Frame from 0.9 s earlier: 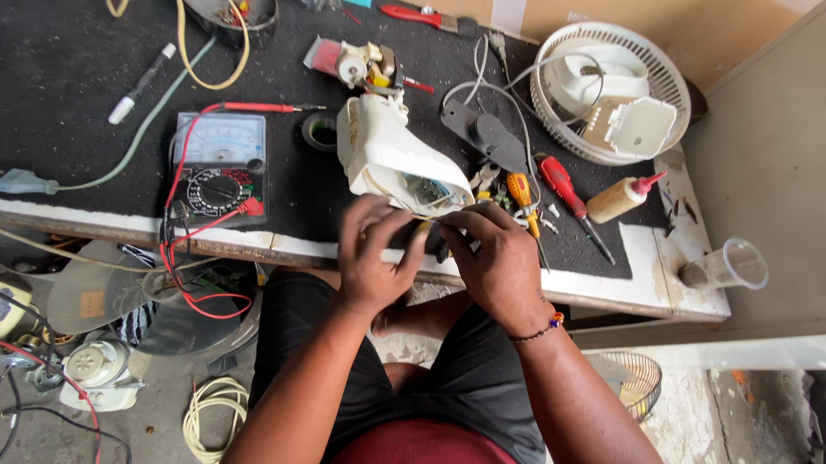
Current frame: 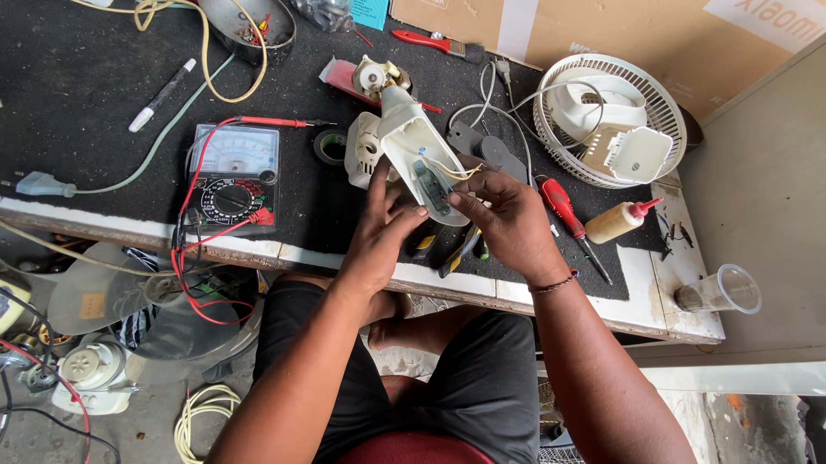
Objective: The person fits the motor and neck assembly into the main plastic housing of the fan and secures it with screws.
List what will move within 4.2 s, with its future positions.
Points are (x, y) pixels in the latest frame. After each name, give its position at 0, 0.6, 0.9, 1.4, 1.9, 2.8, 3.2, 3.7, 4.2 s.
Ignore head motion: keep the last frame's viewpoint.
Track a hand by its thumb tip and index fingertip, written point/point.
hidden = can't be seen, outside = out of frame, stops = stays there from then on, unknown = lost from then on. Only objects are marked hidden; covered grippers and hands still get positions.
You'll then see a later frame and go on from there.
white plastic fan neck housing with motor and wires: (416, 148) (414, 141) (418, 131) (404, 128) (406, 117) (401, 112) (405, 109) stops
left hand: (429, 207)/(388, 152) (430, 186)/(388, 142) (434, 178)/(410, 132) (425, 174)/(408, 131) (425, 166)/(421, 136) (417, 158)/(417, 141) stops
right hand: (453, 199)/(453, 193) (451, 189)/(454, 183) (450, 181)/(452, 175) (435, 191)/(435, 184) (445, 167)/(442, 148) (429, 151)/(423, 139) (430, 148)/(430, 141) (430, 147)/(428, 140) (429, 145)/(423, 131)

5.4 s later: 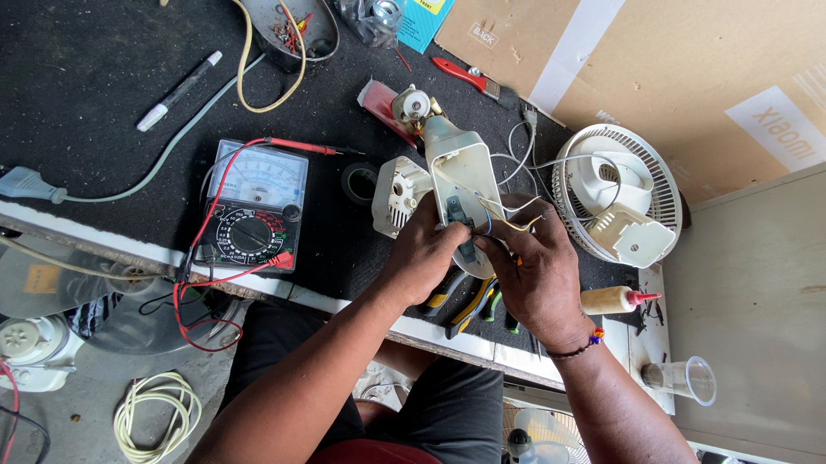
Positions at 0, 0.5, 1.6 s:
left hand: (461, 224)/(457, 202) (461, 222)/(457, 198) (467, 219)/(471, 192)

